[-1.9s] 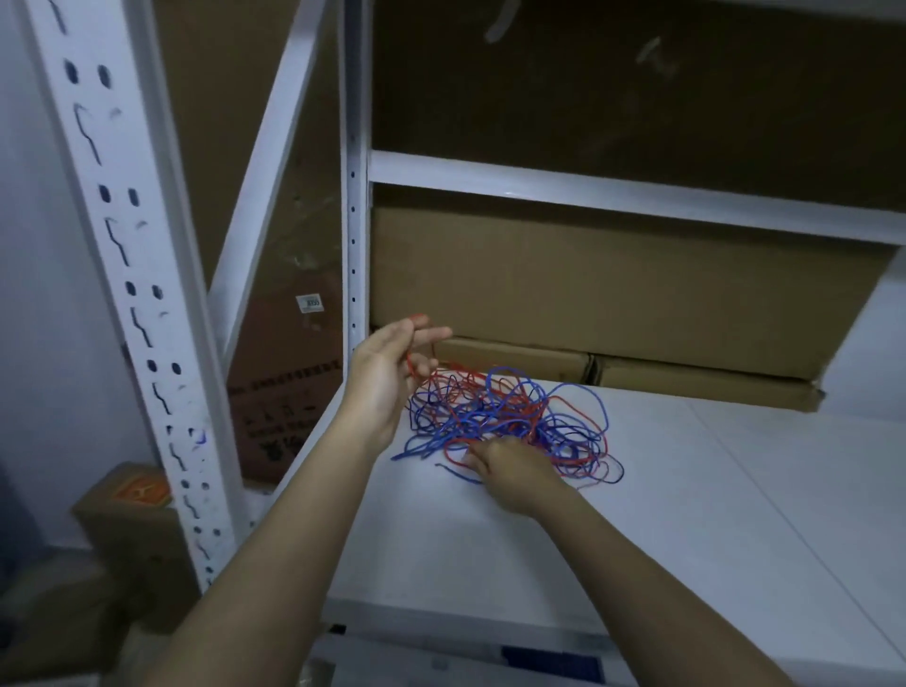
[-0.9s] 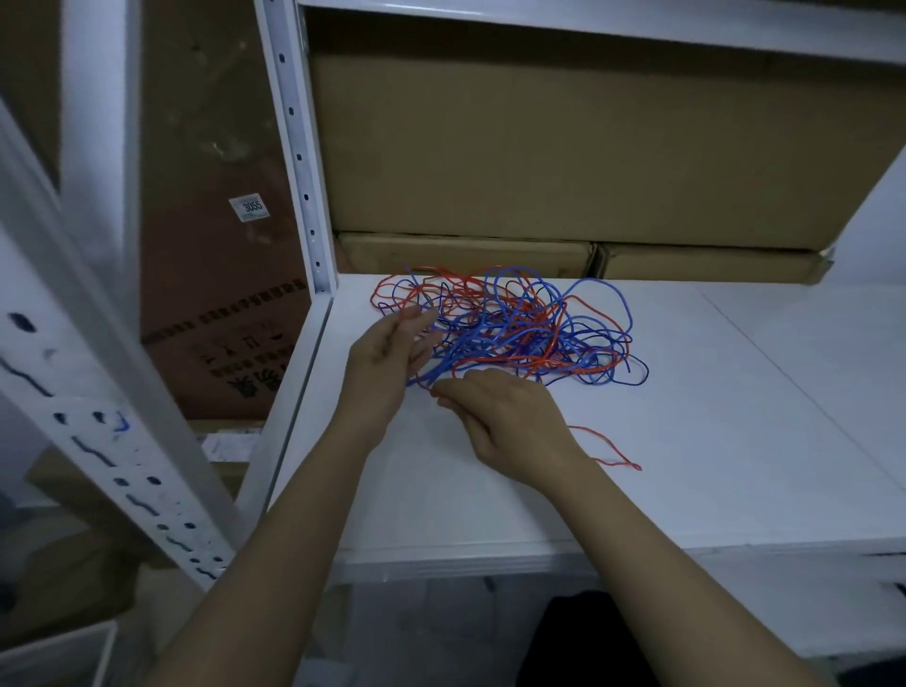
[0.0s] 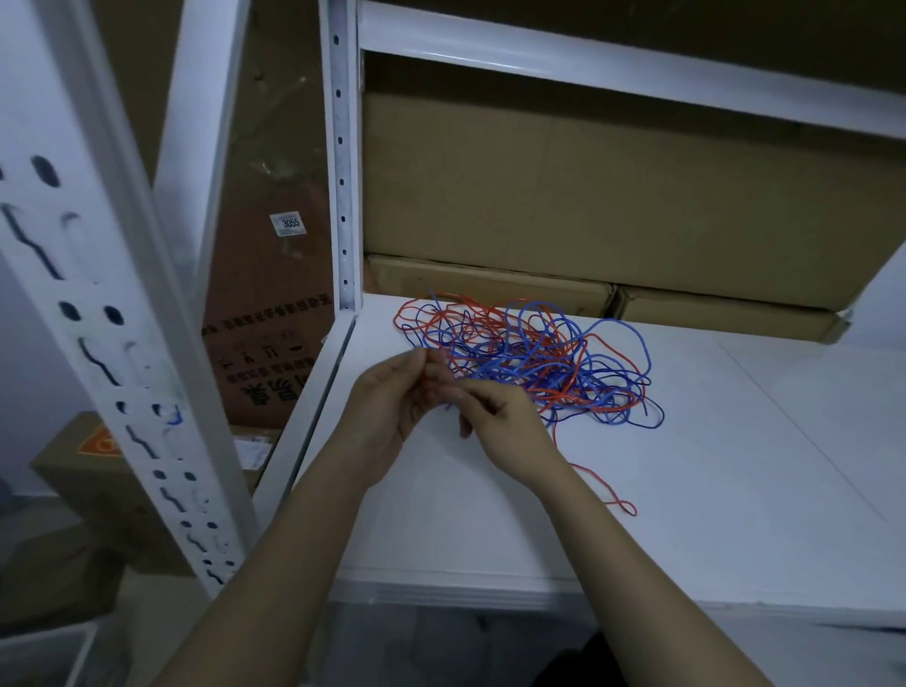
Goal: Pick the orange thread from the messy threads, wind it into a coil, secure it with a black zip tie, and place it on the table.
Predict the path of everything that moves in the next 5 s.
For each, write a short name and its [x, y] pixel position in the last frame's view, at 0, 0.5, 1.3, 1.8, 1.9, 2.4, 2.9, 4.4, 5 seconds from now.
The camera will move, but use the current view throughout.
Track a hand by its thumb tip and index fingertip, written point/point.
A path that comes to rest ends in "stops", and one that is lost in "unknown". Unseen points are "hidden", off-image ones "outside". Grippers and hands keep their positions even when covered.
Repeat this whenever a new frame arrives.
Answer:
orange thread: [442, 382] [443, 372] [430, 361] [482, 411] [478, 409] [456, 351] [497, 268] [472, 377] [499, 424]
left hand: [419, 351]/[444, 357] [443, 365]/[464, 363] [422, 331]/[451, 324] [473, 399]/[495, 424] [474, 402]/[498, 428] [449, 331]/[479, 336] [483, 240]/[515, 241] [469, 370]/[492, 354] [489, 408]/[504, 437]
right hand: [454, 388]/[440, 401] [452, 434]/[438, 427] [447, 445]/[436, 448] [504, 385]/[498, 384] [497, 388]/[490, 387] [548, 351]/[531, 366] [604, 225]/[582, 228] [481, 431]/[474, 447] [520, 419]/[509, 416]

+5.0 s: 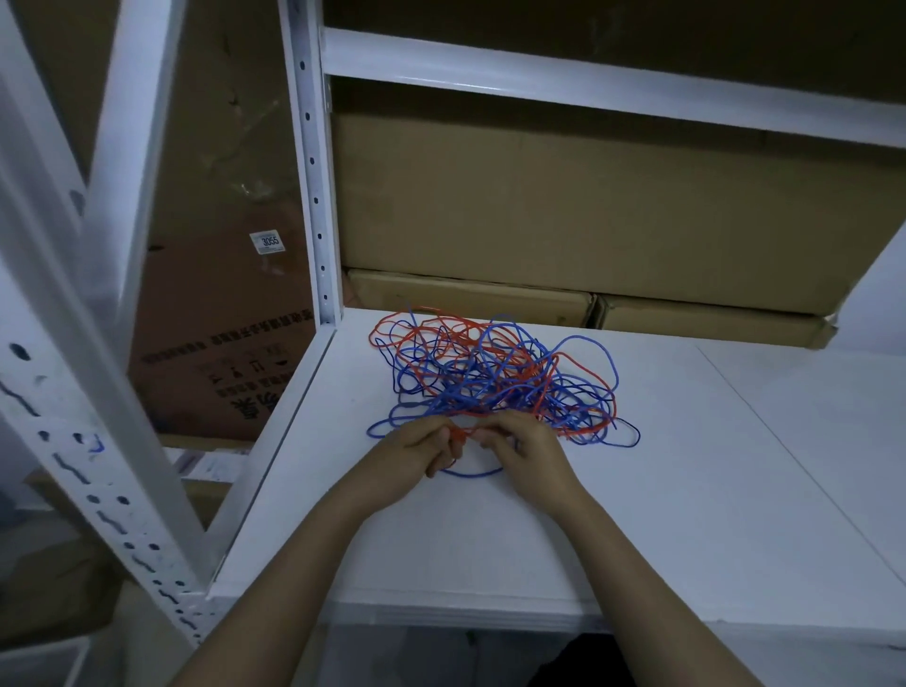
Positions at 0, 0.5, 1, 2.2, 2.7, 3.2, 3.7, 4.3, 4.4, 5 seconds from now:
orange thread: [456, 439] [443, 376] [441, 283] [404, 457] [422, 453] [423, 445] [401, 437] [447, 430] [462, 435] [432, 417]
left hand: [445, 424]/[457, 453] [423, 348]/[436, 375] [419, 252]/[446, 280] [398, 435]/[419, 460] [409, 427]/[433, 441] [412, 416]/[435, 424] [387, 405]/[388, 435] [435, 400]/[453, 409] [454, 414]/[466, 417] [409, 378]/[424, 412]
right hand: [478, 434]/[469, 430] [536, 335]/[524, 347] [548, 164]/[528, 164] [422, 431]/[408, 432] [437, 422]/[425, 431] [438, 412]/[423, 420] [444, 413]/[429, 413] [458, 471]/[445, 472] [469, 467]/[451, 465] [489, 428]/[478, 439]

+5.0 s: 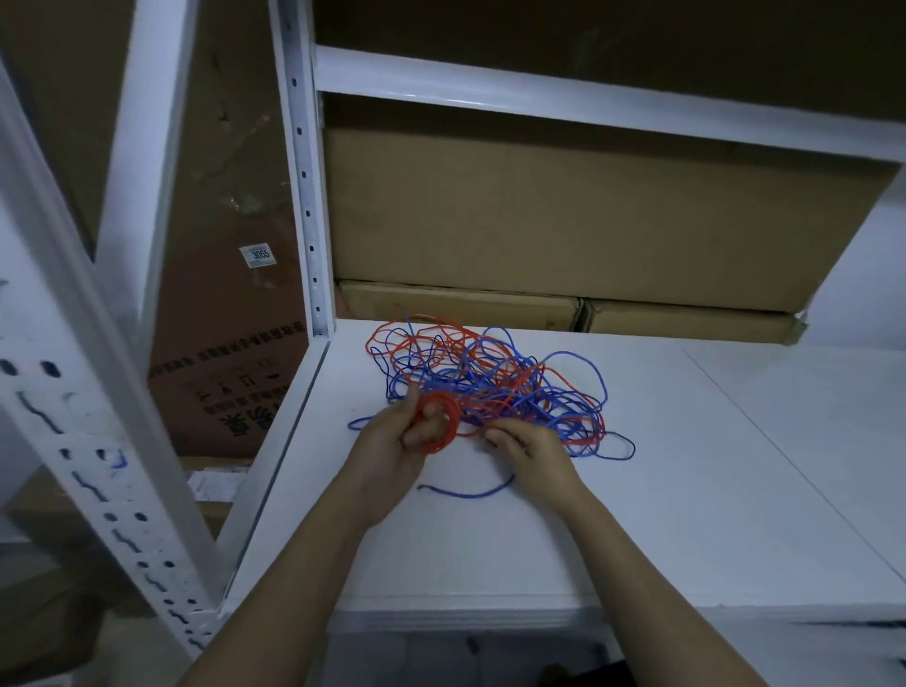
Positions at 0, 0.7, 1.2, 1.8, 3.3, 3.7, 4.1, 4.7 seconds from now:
orange thread: [437, 422] [481, 285] [414, 333] [451, 419] [459, 423] [414, 393] [380, 377] [427, 406]
left hand: [415, 385]/[433, 418] [459, 245]/[480, 277] [405, 316]/[435, 316] [441, 394]/[468, 414] [445, 388]/[452, 443] [389, 361]/[395, 404] [351, 348]/[363, 389] [400, 366]/[426, 407]
right hand: [492, 432]/[482, 442] [582, 234]/[560, 239] [445, 442]/[449, 428] [471, 375]/[462, 381] [481, 384]/[476, 386] [455, 426]/[441, 436] [496, 429]/[479, 438] [476, 458]/[443, 438]

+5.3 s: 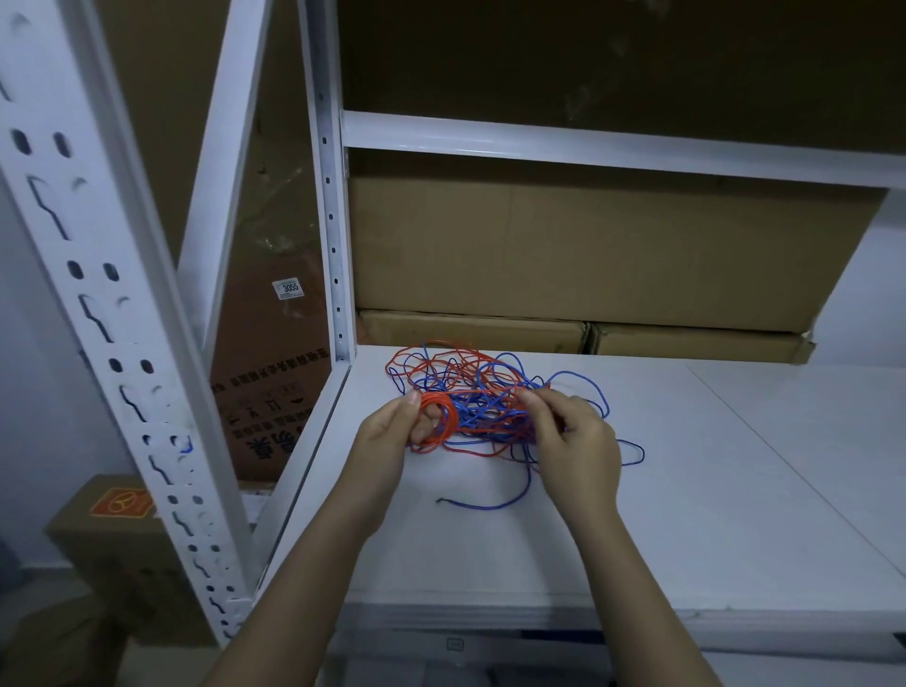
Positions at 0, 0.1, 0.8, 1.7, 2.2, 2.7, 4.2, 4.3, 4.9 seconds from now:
orange thread: [435, 422] [444, 424] [403, 416] [406, 424] [422, 407] [456, 480] [456, 427] [456, 422] [440, 411]
left hand: [411, 387]/[438, 419] [422, 385]/[442, 438] [406, 415]/[425, 434] [387, 400]/[423, 409] [425, 408]/[437, 414] [453, 456]/[447, 488] [445, 402]/[459, 423] [444, 399]/[465, 411] [426, 378]/[433, 414]
right hand: [527, 392]/[519, 393] [526, 384]/[518, 389] [439, 484]/[437, 481] [446, 451]/[437, 449] [439, 480]/[429, 471] [479, 446]/[468, 446] [459, 399]/[450, 421] [461, 399]/[457, 421] [458, 407]/[463, 414]

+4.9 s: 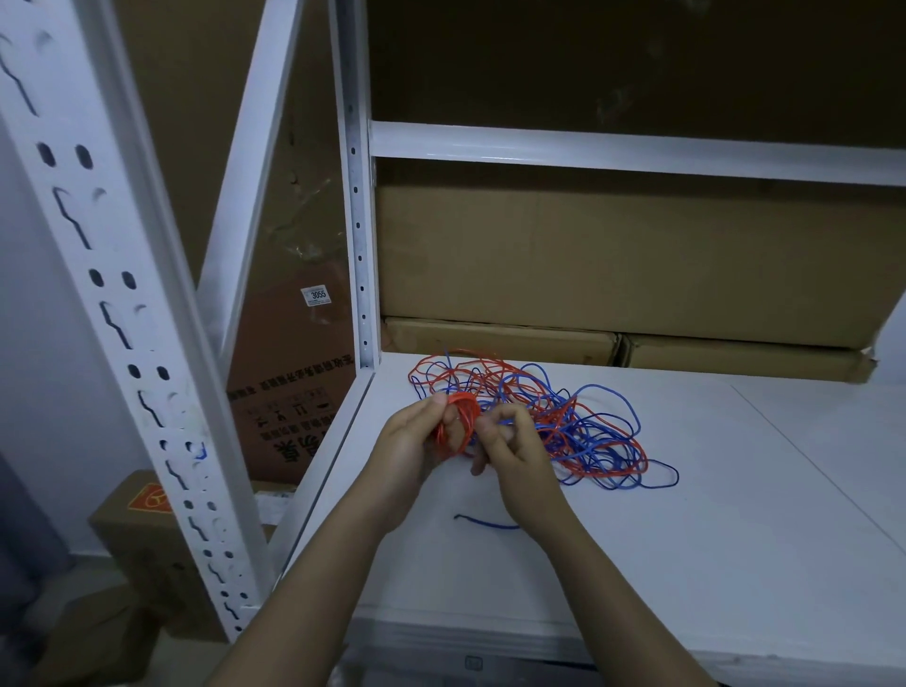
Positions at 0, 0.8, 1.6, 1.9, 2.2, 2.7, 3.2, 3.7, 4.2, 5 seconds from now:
orange thread: [457, 424] [464, 455] [420, 424] [423, 426] [424, 432] [451, 465] [470, 469] [482, 485] [675, 519] outside
left hand: [443, 389]/[449, 427] [457, 445]/[464, 477] [407, 405]/[442, 424] [413, 406]/[440, 412] [427, 420]/[437, 440] [447, 436]/[452, 474] [452, 445]/[473, 483] [479, 471]/[483, 486] [666, 503]/[666, 532] outside
right hand: [476, 420]/[482, 427] [482, 445]/[479, 443] [457, 478]/[444, 466] [478, 470]/[465, 458] [449, 516]/[450, 504] [473, 438]/[457, 440] [480, 453]/[472, 481] [492, 458]/[475, 479] [704, 509]/[664, 523] outside

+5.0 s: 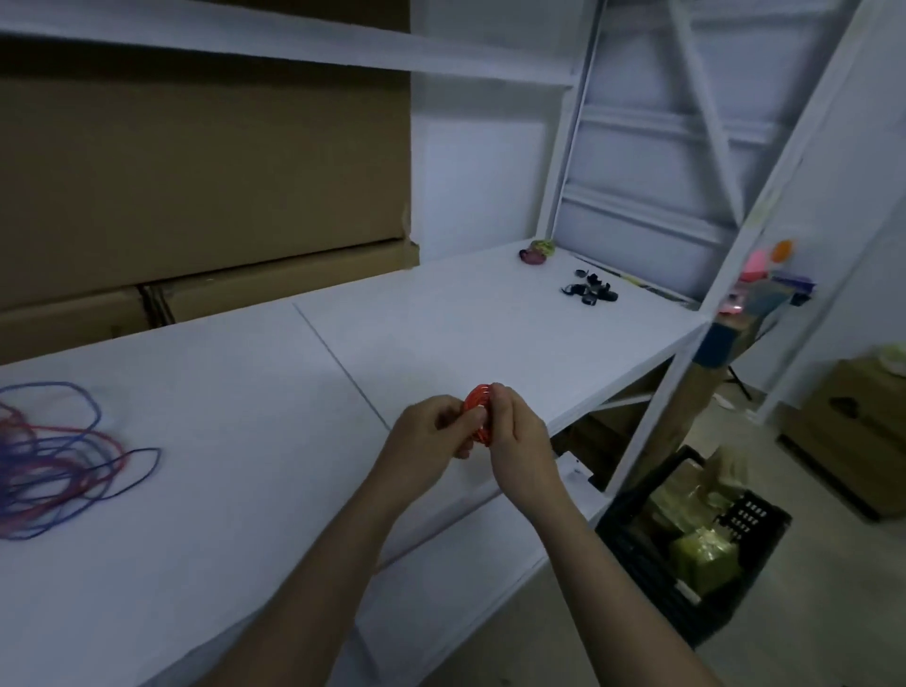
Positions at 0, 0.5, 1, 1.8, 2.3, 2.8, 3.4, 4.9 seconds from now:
orange thread: [480, 412] [592, 316] [610, 278] [588, 283] [587, 281] [568, 279] [532, 284] [525, 289]
black strap tie: hidden hidden [586, 278] [580, 279] [582, 272] [558, 267] [528, 272] [523, 275]
left hand: [482, 405]/[484, 424] [596, 310]/[595, 317] [591, 285]/[595, 288] [577, 282]/[574, 287] [568, 268]/[573, 278] [550, 259]/[551, 269] [525, 282]/[530, 274] [517, 280]/[525, 274]
right hand: [497, 386]/[469, 402] [604, 299]/[586, 314] [617, 266]/[610, 278] [581, 269]/[581, 278] [578, 268]/[583, 278] [560, 265]/[567, 272] [529, 268]/[527, 279] [529, 276]/[514, 274]

